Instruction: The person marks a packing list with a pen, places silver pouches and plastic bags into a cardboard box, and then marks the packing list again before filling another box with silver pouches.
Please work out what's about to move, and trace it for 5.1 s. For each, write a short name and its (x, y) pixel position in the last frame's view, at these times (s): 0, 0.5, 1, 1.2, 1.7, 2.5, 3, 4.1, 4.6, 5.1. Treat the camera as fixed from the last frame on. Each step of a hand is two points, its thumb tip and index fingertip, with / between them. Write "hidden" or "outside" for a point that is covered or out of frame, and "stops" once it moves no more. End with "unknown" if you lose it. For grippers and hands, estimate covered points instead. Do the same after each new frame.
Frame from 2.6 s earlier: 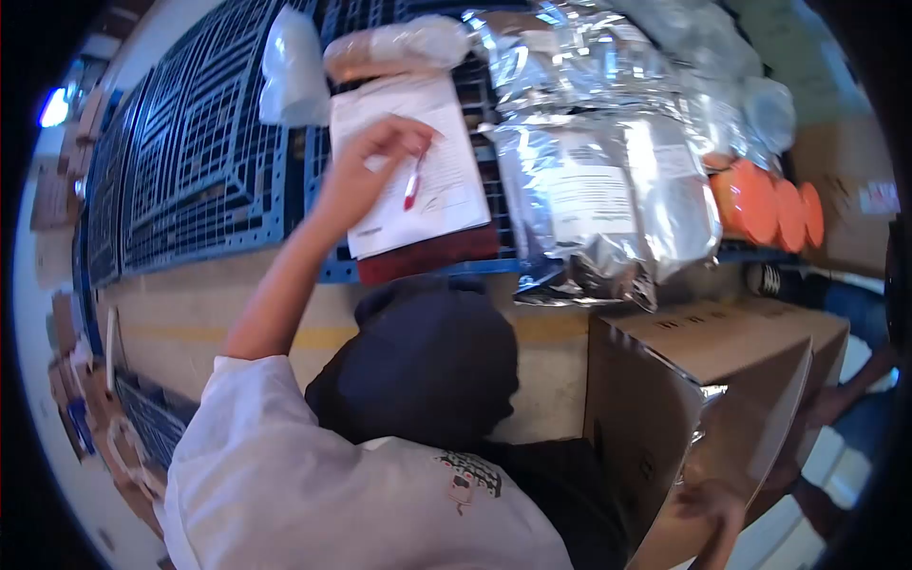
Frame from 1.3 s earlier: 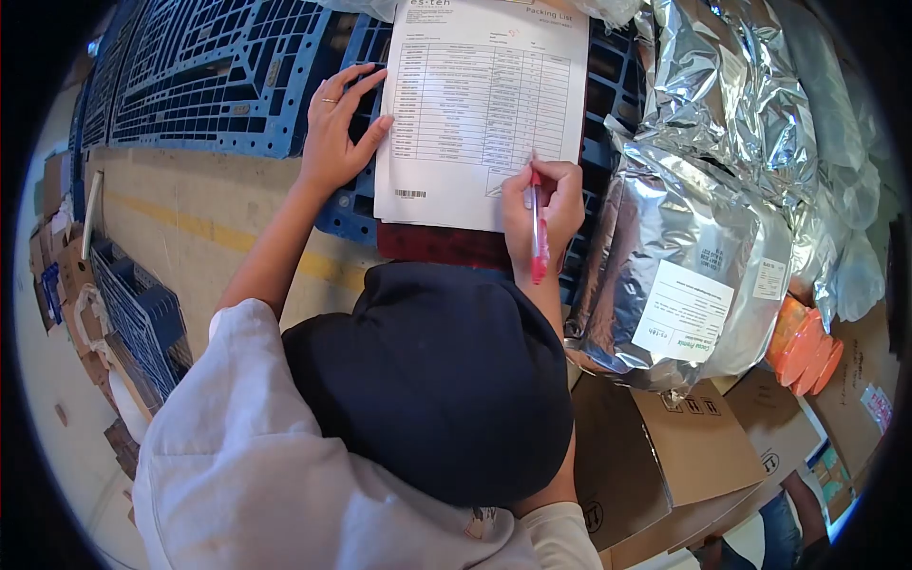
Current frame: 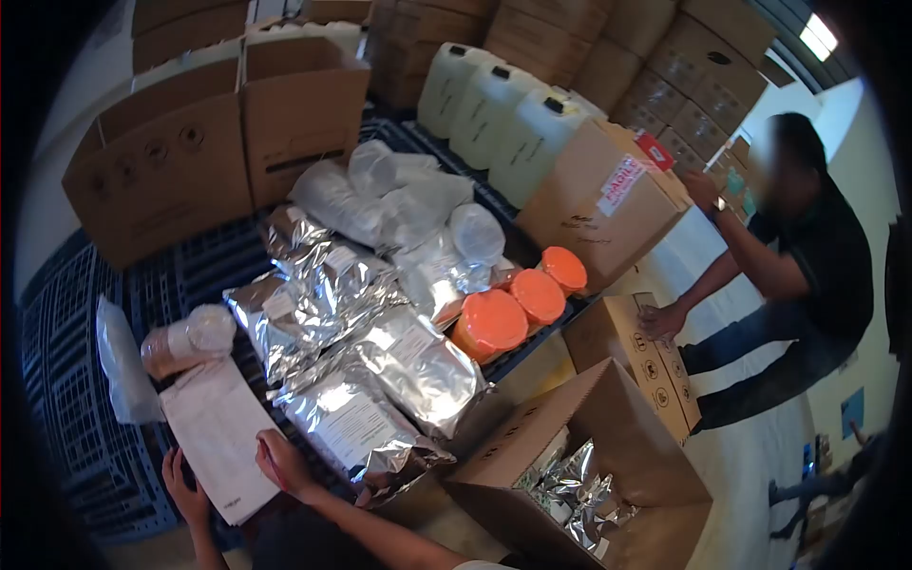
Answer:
red pen: (271, 462) (270, 459) (268, 457) (267, 456) (285, 457) (286, 460) (286, 456) (277, 447) (278, 468) (279, 493)
left hand: (194, 476)/(177, 452) (199, 475)/(186, 460) (197, 475)/(186, 460) (197, 474)/(186, 459) (193, 469)/(186, 453) (194, 469)/(186, 452) (193, 468)/(186, 453) (193, 468)/(187, 452) (204, 466)/(193, 450) (205, 465)/(196, 450)
right hand: (261, 446)/(260, 438) (264, 447)/(258, 429) (265, 449)/(255, 428) (265, 446)/(257, 427) (261, 446)/(262, 440) (265, 447)/(265, 442) (267, 439)/(269, 428) (265, 439)/(261, 423) (270, 432)/(268, 421) (247, 490)/(242, 495)

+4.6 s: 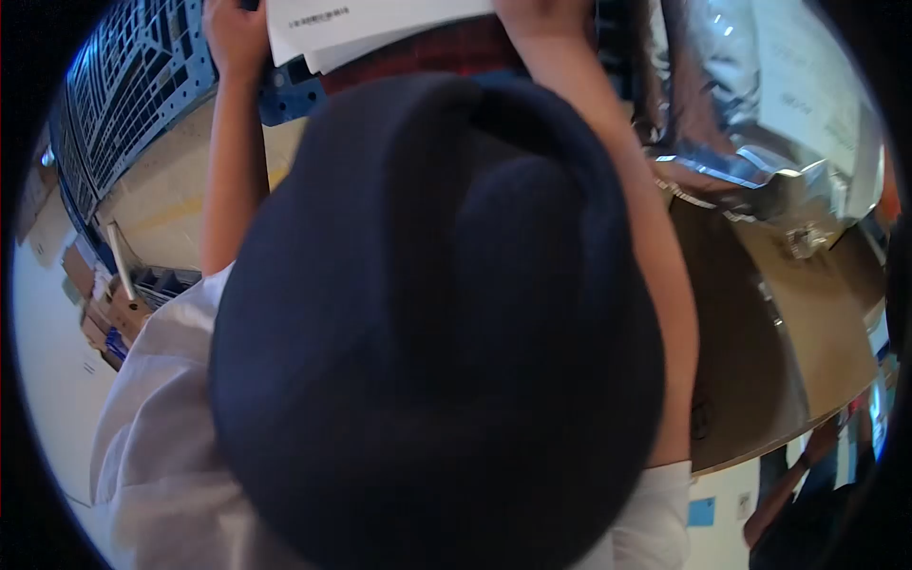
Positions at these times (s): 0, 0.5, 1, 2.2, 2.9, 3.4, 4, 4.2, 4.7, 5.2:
red pen: outside (479, 21) (403, 18) outside outside outside outside outside outside outside
right hand: outside outside/(335, 7) (318, 25)/(306, 47) outside outside outside outside outside outside outside

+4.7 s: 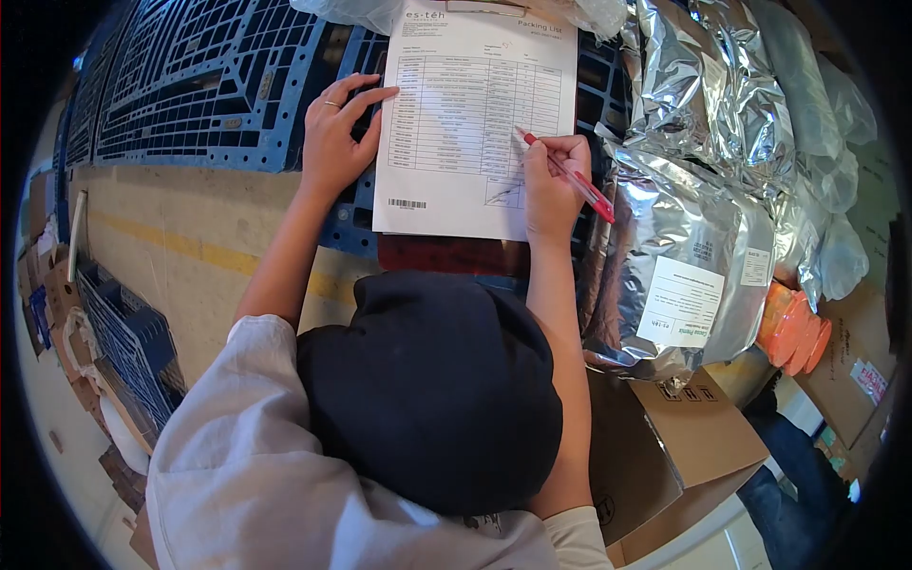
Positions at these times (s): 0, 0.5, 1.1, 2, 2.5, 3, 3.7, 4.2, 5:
red pen: (566, 174) (562, 172) (689, 306) (578, 136) (559, 165) (548, 164) (554, 211) (496, 181) (480, 161)
packing list top sheet: (475, 114) (475, 114) (473, 52) outside (446, 5) (451, 5) (466, 40) (558, 159) (558, 159)
left hand: (380, 113)/(391, 91) (380, 113)/(391, 91) (376, 73)/(374, 71) (359, 51)/(364, 45) (359, 49)/(364, 43) (361, 49)/(365, 44) (325, 67)/(361, 64) (370, 49)/(386, 58) (714, 3)/(692, 0)
right hand: (532, 143)/(545, 141) (525, 142)/(538, 143) (697, 229)/(707, 234) (546, 103)/(558, 107) (532, 125)/(547, 130) (527, 128)/(541, 133) (551, 171)/(567, 149) (520, 190)/(543, 140) (622, 415)/(640, 386)

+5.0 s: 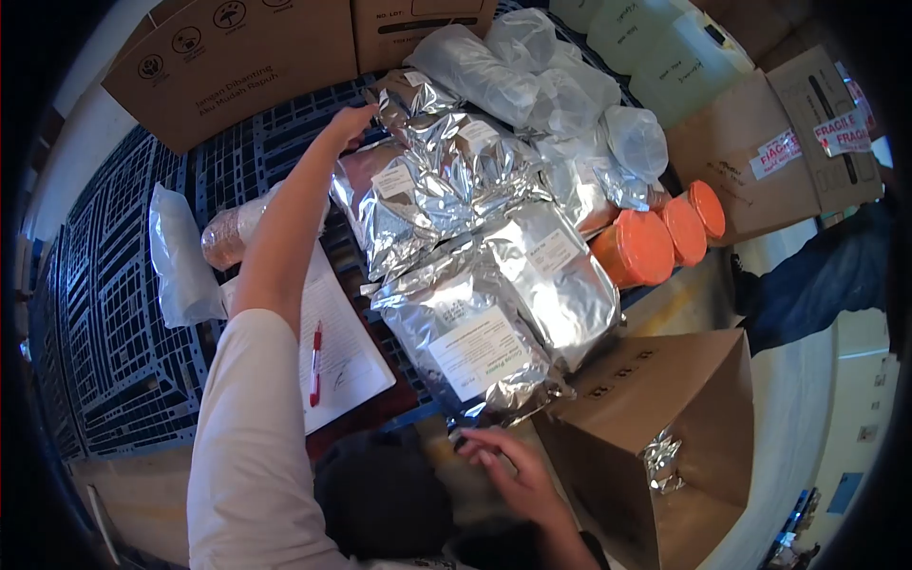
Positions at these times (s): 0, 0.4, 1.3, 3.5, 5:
silver pouch with small label: (389, 199) (396, 203) (349, 181) (608, 447) (614, 430)
left hand: (380, 108)/(374, 118) (402, 112)/(402, 145) (302, 199)/(264, 168) unknown
right hand: (479, 456)/(465, 431) (476, 469)/(466, 438) (432, 459)/(419, 434) (621, 454)/(628, 447) (623, 520)/(655, 487)

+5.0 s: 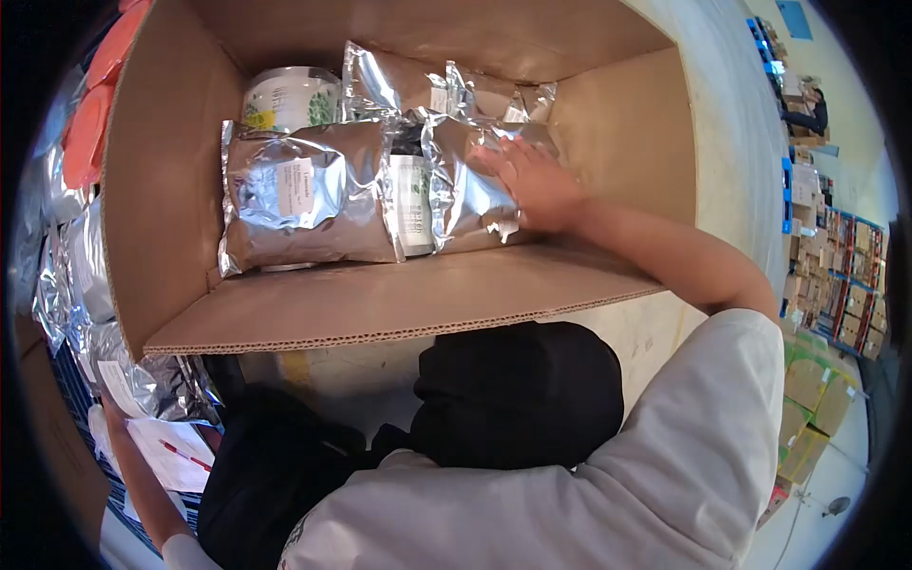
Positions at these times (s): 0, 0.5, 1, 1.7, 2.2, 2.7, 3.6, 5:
silver pouch with small label: (487, 182) (490, 171) (494, 163) (480, 204) (460, 195) stops
silver pouch with small label: hidden hidden hidden (61, 433) (39, 361) (341, 54) (274, 112) (279, 103)
right hand: (508, 213)/(486, 142) (475, 245)/(424, 218) (489, 167)/(477, 156) (421, 246)/(431, 223) unknown

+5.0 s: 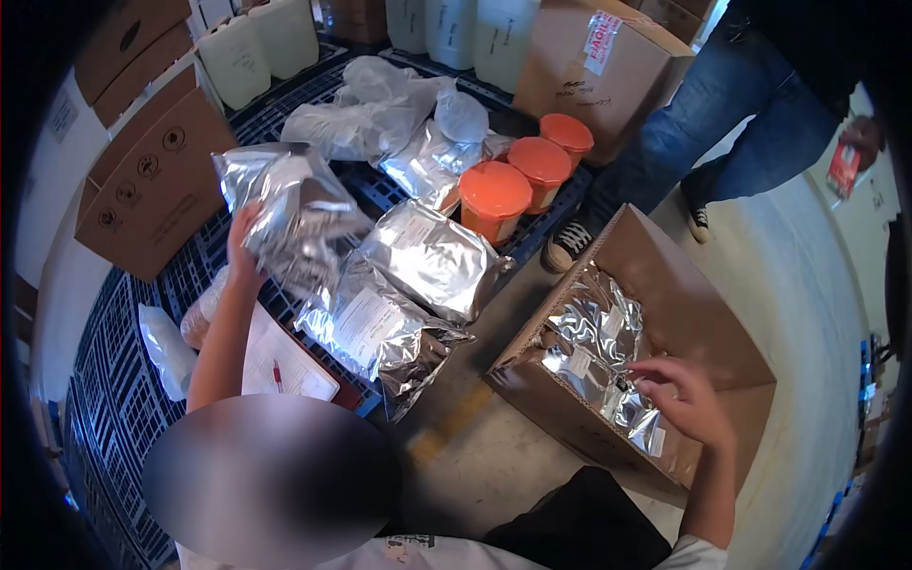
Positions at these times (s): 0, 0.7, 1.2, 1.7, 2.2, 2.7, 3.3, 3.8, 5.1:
silver pouch with small label: (306, 254) (622, 345) (776, 360) (640, 426) (634, 426) (634, 426) (634, 426) (634, 426) hidden
silver pouch with small label: (285, 197) (428, 365) (323, 284) (296, 264) (604, 311) (693, 362) (654, 365) (640, 359) (640, 359)
small silver pouch: (292, 179) (292, 179) (292, 179) (292, 179) (292, 179) (292, 179) (292, 179) (292, 179) (267, 225)
left hand: (249, 209)/(262, 204) (295, 381)/(340, 347) (267, 318)/(253, 275) (205, 275)/(204, 249) (509, 338)/(511, 252) (580, 311)/(596, 270) (587, 308)/(594, 265) (310, 236)/(311, 233) (234, 220)/(250, 230)
right hand: (642, 389)/(633, 368) (618, 336)/(588, 323) (802, 366)/(806, 354) (636, 391)/(617, 380) (766, 331)/(703, 316) (710, 359)/(706, 330) (613, 360)/(639, 328) (637, 398)/(632, 370) (556, 448)/(545, 432)

